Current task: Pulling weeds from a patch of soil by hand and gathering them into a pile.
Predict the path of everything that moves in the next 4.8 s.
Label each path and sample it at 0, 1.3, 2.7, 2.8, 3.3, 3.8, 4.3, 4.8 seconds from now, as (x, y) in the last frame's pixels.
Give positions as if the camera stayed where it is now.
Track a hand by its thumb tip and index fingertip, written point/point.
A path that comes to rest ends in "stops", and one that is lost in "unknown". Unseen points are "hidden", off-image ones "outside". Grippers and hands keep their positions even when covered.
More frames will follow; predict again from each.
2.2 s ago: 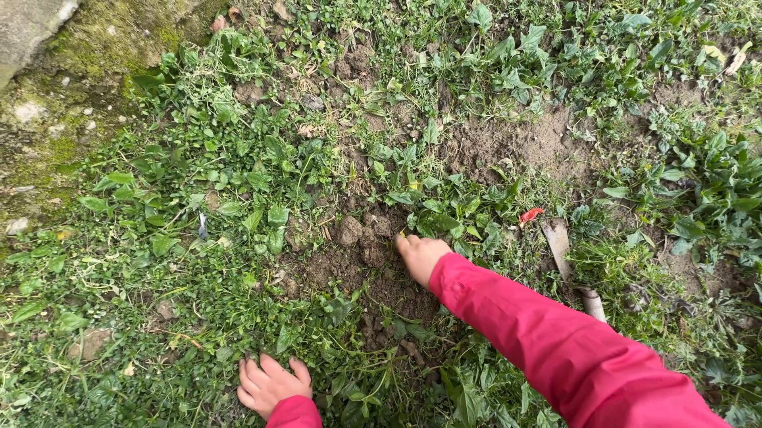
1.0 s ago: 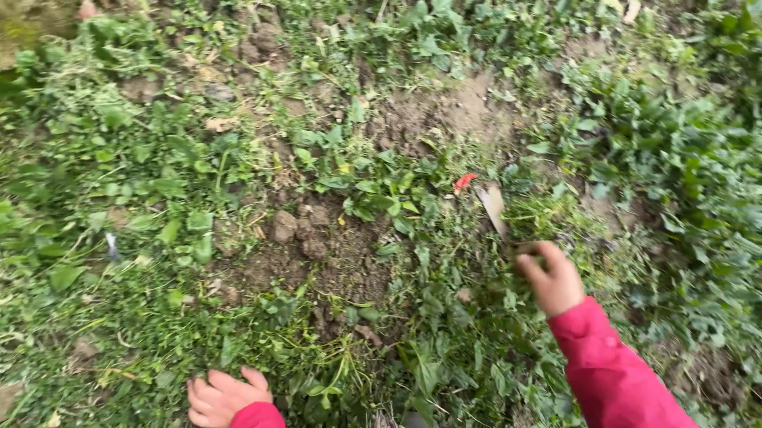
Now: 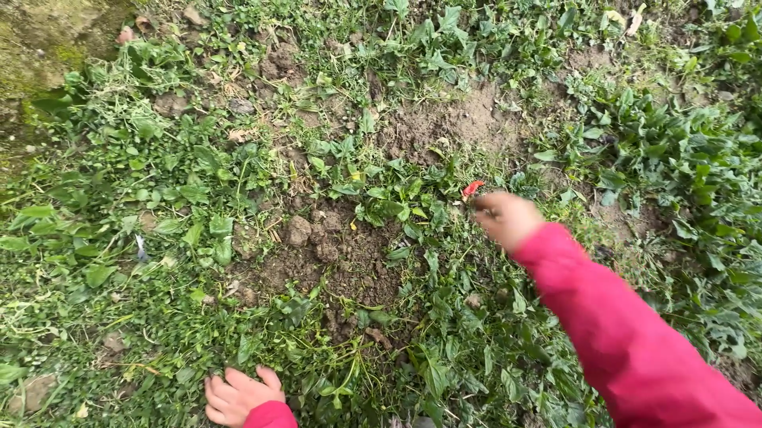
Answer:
handful of leafy green weeds: hidden (404, 187) (391, 198) (396, 199) (398, 200) (409, 199) (414, 168) (385, 182)
right hand: (481, 219)/(472, 202) (410, 207)/(389, 181) (379, 206)/(391, 202) (387, 205)/(396, 199) (388, 206)/(393, 200) (399, 201)/(403, 204) (414, 176)/(410, 174) (372, 212)/(389, 195)

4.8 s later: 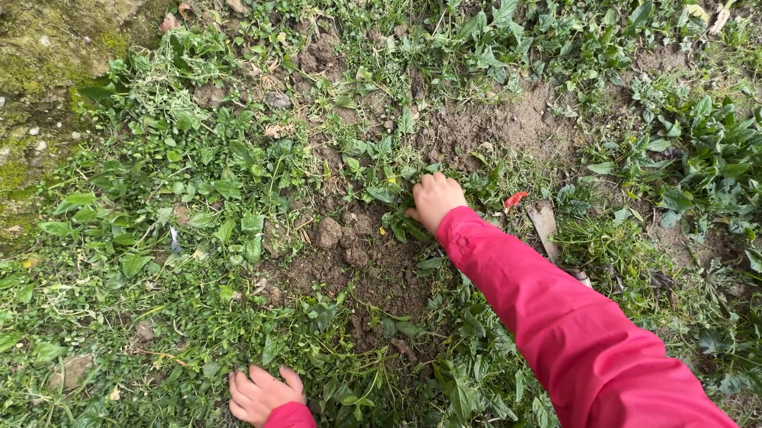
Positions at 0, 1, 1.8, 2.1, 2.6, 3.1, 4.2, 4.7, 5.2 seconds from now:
handful of leafy green weeds: (423, 184) (426, 177) (412, 188) (418, 194) (449, 163) (520, 133) (440, 193) (423, 195) (430, 194)
right hand: (407, 215)/(425, 199) (421, 181)/(422, 193) (418, 206)/(425, 213) (417, 202)/(425, 215) (457, 161)/(459, 179) (527, 138)/(522, 136) (430, 211)/(438, 196) (424, 211)/(425, 204) (428, 199)/(428, 199)

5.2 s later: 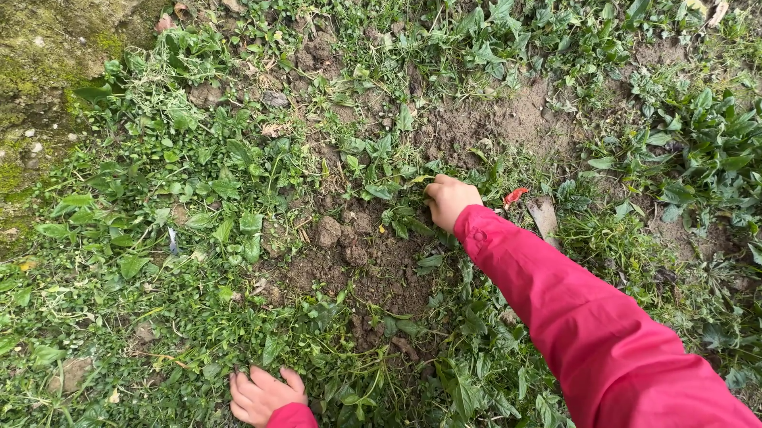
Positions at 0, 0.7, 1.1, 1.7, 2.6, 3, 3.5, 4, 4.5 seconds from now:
handful of leafy green weeds: (429, 193) (418, 185) (420, 185) (425, 195) (456, 192) (412, 190) (416, 192) (423, 230) (435, 189)
right hand: (427, 198)/(427, 197) (426, 215)/(427, 206) (426, 206)/(432, 206) (419, 198)/(419, 204) (446, 180)/(444, 192) (416, 206)/(406, 195) (423, 215)/(420, 205) (435, 260)/(430, 264) (434, 188)/(423, 189)

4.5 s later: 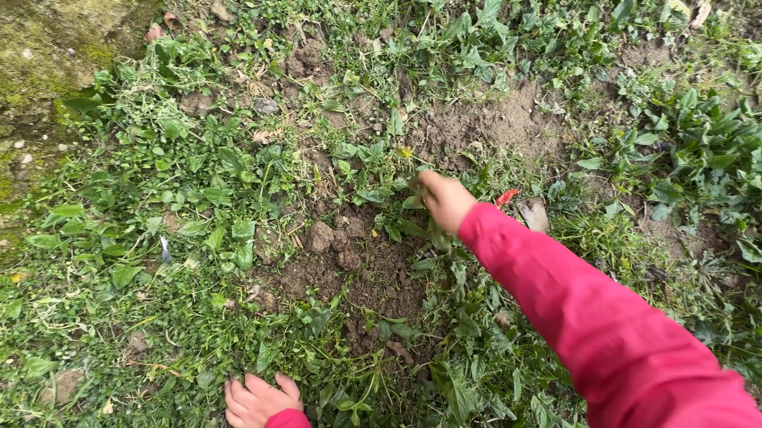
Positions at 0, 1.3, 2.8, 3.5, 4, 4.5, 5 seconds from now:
handful of leafy green weeds: (424, 194) (385, 166) (425, 210) (449, 132) (399, 163) (413, 144) (469, 125)
right hand: (423, 193)/(413, 193) (374, 175)/(381, 174) (433, 218)/(430, 233) (455, 115)/(447, 118) (396, 178)/(393, 156) (436, 140)/(420, 142) (462, 101)/(470, 114)

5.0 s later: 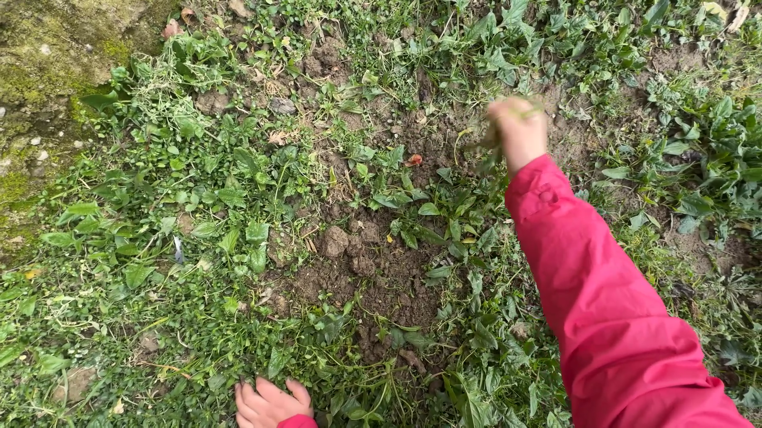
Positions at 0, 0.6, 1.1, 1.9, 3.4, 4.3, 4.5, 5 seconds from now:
handful of leafy green weeds: (495, 131) (404, 171) (461, 152) (403, 171) (404, 172) (427, 160) (427, 159) (593, 151)
right hand: (489, 105)/(497, 119) (411, 180)/(403, 184) (454, 130)/(451, 143) (413, 185)/(393, 171) (393, 177)/(397, 169) (420, 161)/(420, 153) (430, 152)/(419, 151) (609, 136)/(601, 131)

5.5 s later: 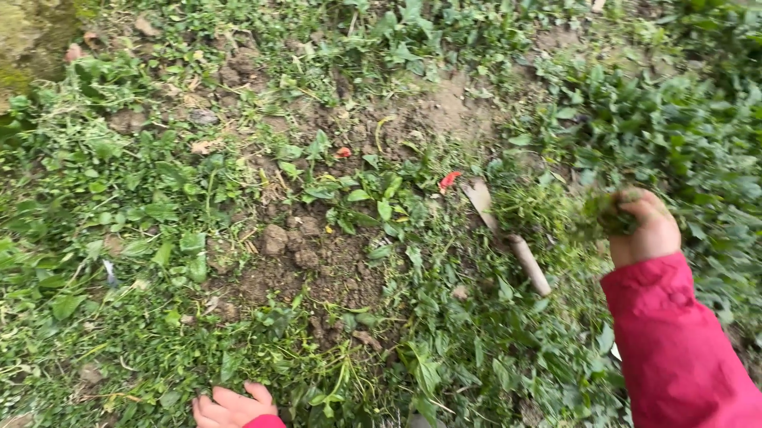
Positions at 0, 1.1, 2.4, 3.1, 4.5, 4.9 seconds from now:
small green weed sprig: hidden hidden (484, 264) (443, 220) (594, 235) hidden
left hand: (242, 383)/(219, 392) (241, 384)/(219, 395) (241, 378)/(218, 389) (259, 375)/(218, 373) stops
right hand: (620, 209)/(624, 197) (463, 227)/(458, 201) (485, 267)/(482, 267) (443, 232)/(445, 227) (587, 245)/(592, 227) (561, 255)/(566, 244)

